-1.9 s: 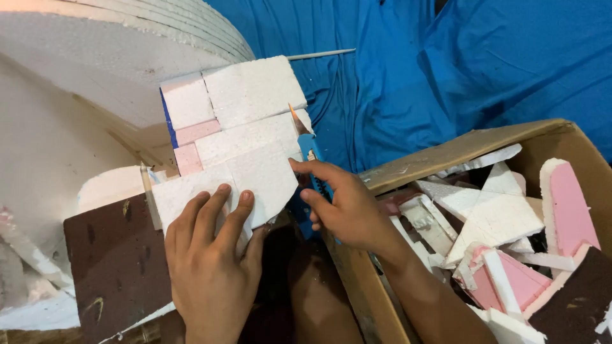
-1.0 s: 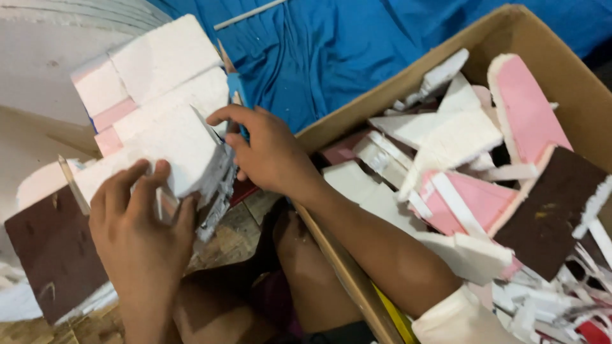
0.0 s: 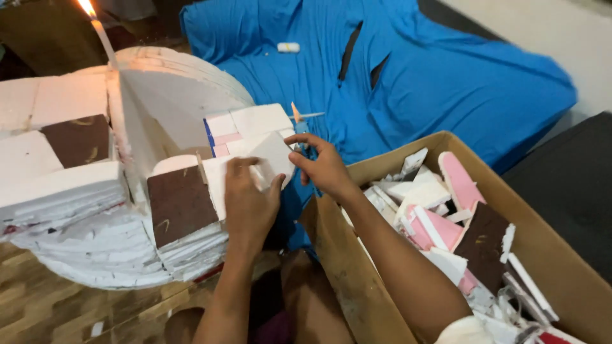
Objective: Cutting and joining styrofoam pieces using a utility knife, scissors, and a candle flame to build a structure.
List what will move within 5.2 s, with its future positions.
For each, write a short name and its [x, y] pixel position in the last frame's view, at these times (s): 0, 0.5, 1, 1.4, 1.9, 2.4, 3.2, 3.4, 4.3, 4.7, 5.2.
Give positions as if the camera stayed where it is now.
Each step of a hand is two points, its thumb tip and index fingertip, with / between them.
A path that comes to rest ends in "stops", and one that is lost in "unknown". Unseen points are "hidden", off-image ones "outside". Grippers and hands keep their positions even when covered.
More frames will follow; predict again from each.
small white styrofoam piece: [271, 161] [238, 189] [231, 199] [232, 205] [231, 209] [237, 217] [292, 191] [316, 190] [381, 191] [394, 186] [354, 191]
blue utility knife: [305, 143] [302, 187] [283, 216] [277, 216] [276, 224] [277, 225] [326, 221] [347, 219] [410, 228] [420, 243] [400, 196]
left hand: [283, 176]/[257, 160] [248, 192]/[235, 188] [245, 202]/[230, 194] [244, 208]/[230, 197] [244, 212]/[230, 201] [251, 218]/[240, 210] [308, 197]/[290, 186] [329, 198]/[310, 186] [387, 195]/[374, 184] [410, 193]/[390, 177] [354, 186]/[333, 170]
right hand: [290, 155]/[287, 138] [301, 207]/[298, 146] [292, 246]/[283, 187] [284, 244]/[276, 186] [284, 251]/[277, 195] [284, 245]/[276, 196] [334, 250]/[328, 205] [352, 242]/[350, 199] [419, 258]/[413, 213] [431, 272]/[426, 229] [376, 190]/[375, 183]

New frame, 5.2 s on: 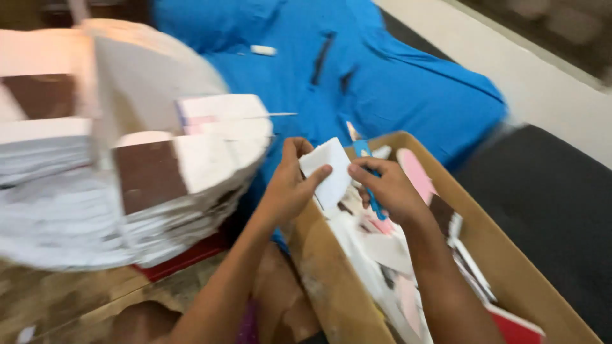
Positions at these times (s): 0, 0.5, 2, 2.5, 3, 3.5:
small white styrofoam piece: [327, 172] [235, 142] [237, 146] [241, 142] [241, 144] [238, 141]
blue utility knife: [368, 177] [285, 140] [272, 148] [276, 138] [416, 187] [421, 221]
left hand: [328, 166]/[309, 152] [226, 162]/[218, 136] [247, 168]/[232, 139] [247, 165]/[229, 143] [262, 164]/[226, 141] [256, 159]/[237, 135]
right hand: [348, 170]/[347, 166] [267, 138]/[270, 146] [255, 153]/[257, 149] [258, 151]/[259, 150] [413, 196]/[418, 176] [414, 234]/[425, 213]

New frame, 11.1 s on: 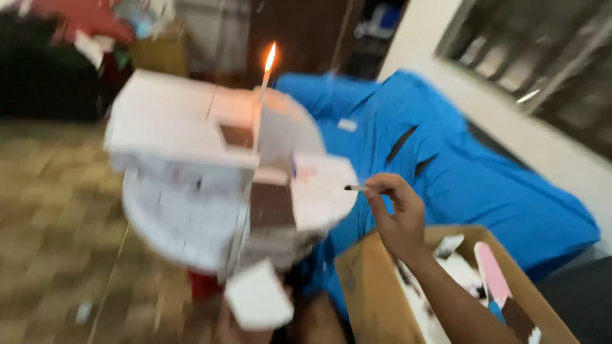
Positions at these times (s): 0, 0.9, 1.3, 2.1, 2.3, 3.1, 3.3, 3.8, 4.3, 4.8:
translucent glue stick with burnt tip: [363, 188] outside outside outside outside outside outside outside outside outside
right hand: [369, 188]/[366, 185] outside outside outside outside outside outside outside outside outside

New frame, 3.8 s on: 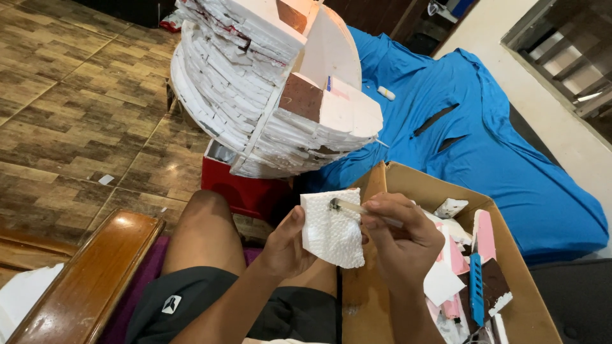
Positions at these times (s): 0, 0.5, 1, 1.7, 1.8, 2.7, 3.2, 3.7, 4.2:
small white styrofoam piece: [332, 226] [322, 218] [313, 204] [309, 203] [307, 202] [309, 205] [319, 215] [319, 213] [324, 215]
translucent glue stick with burnt tip: [365, 212] [365, 229] [358, 236] [355, 240] [357, 239] [358, 235] [369, 217] [355, 225] [358, 224]
left hand: [300, 207]/[338, 198] [285, 200]/[338, 189] [273, 194]/[329, 179] [269, 193]/[322, 175] [267, 192]/[320, 174] [270, 194]/[324, 177] [283, 201]/[334, 184] [286, 204]/[330, 182] [292, 208]/[334, 188]
right hand: [367, 216]/[372, 208] [370, 225]/[368, 224] [358, 229]/[359, 232] [352, 242]/[350, 241] [354, 240]/[353, 239] [358, 233]/[359, 232] [374, 222]/[374, 214] [358, 226]/[356, 220] [356, 228]/[360, 221]

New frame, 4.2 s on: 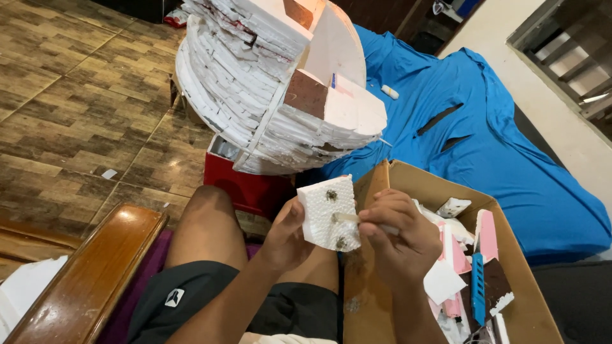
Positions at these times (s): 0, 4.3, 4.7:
small white styrofoam piece: [329, 213] hidden [275, 192]
translucent glue stick with burnt tip: [364, 223] outside [344, 37]
right hand: [362, 227]/[366, 220] outside [350, 106]/[352, 104]

